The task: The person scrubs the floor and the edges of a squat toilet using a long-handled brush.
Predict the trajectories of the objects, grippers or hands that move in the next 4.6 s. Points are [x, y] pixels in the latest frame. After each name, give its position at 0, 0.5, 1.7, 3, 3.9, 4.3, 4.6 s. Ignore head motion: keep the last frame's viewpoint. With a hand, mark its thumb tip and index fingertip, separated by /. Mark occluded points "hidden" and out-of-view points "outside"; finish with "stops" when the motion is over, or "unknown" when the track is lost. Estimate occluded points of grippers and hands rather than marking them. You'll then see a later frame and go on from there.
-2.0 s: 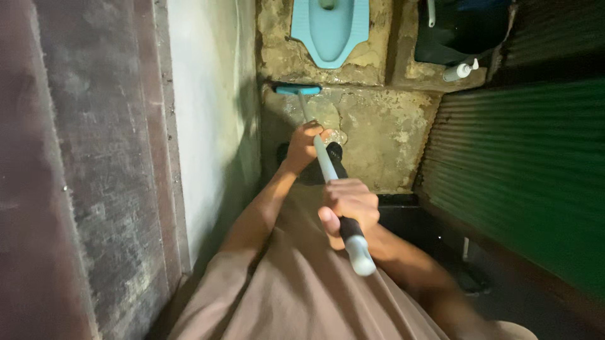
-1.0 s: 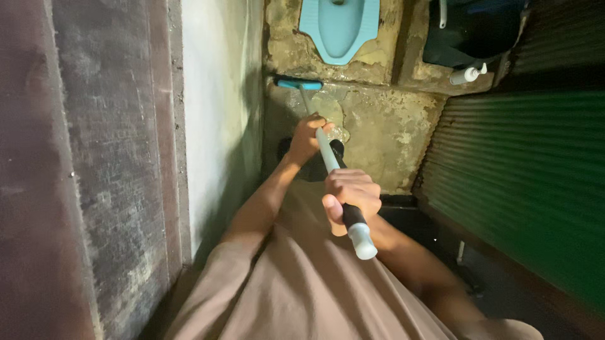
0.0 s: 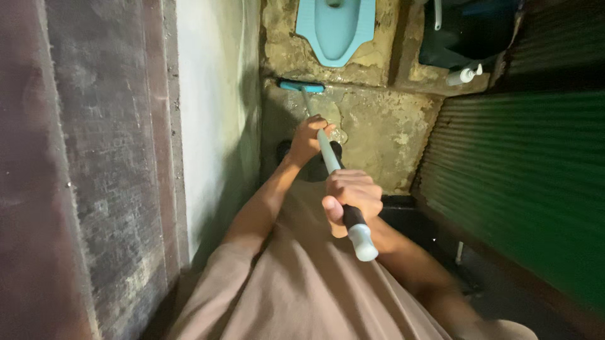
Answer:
long-handled blue scrub brush: [330, 157] [332, 158] [310, 154] [315, 154] [321, 156] stops
left hand: [334, 128]/[324, 134] [336, 127]/[327, 132] [319, 123]/[307, 130] [320, 125]/[314, 128] [328, 128]/[317, 133] [319, 125]/[311, 131] [328, 127]/[318, 132]
right hand: [327, 195]/[341, 208] [331, 196]/[345, 210] [298, 187]/[313, 199] [313, 184]/[328, 199] [311, 187]/[325, 201] stops

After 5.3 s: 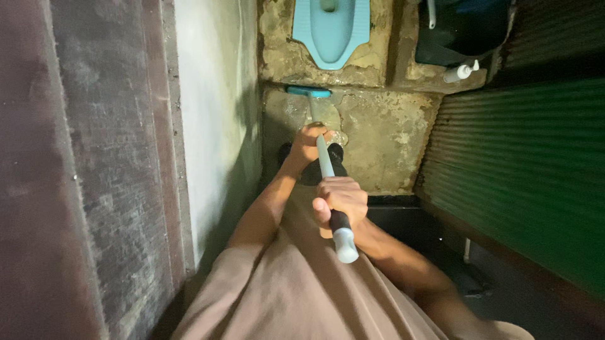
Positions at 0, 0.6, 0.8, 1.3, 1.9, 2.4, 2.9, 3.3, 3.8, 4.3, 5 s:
long-handled blue scrub brush: [325, 162] [319, 163] [315, 159] [316, 158] [318, 160] [317, 157] [318, 161] [318, 162] [322, 162] [330, 169] [343, 179]
left hand: [333, 134]/[322, 139] [321, 130]/[313, 137] [322, 129]/[312, 136] [321, 131]/[313, 136] [321, 129]/[311, 137] [319, 126]/[310, 133] [318, 128]/[311, 135] [319, 127]/[311, 135] [323, 130]/[313, 137] [332, 135]/[325, 139] [333, 143]/[329, 140]
right hand: [318, 195]/[334, 209] [322, 200]/[337, 214] [312, 190]/[327, 205] [314, 193]/[328, 208] [319, 195]/[332, 209] [310, 194]/[327, 205] [315, 200]/[334, 214] [316, 201]/[340, 214] [320, 203]/[343, 216] [327, 222]/[354, 226] [356, 239]/[384, 232]

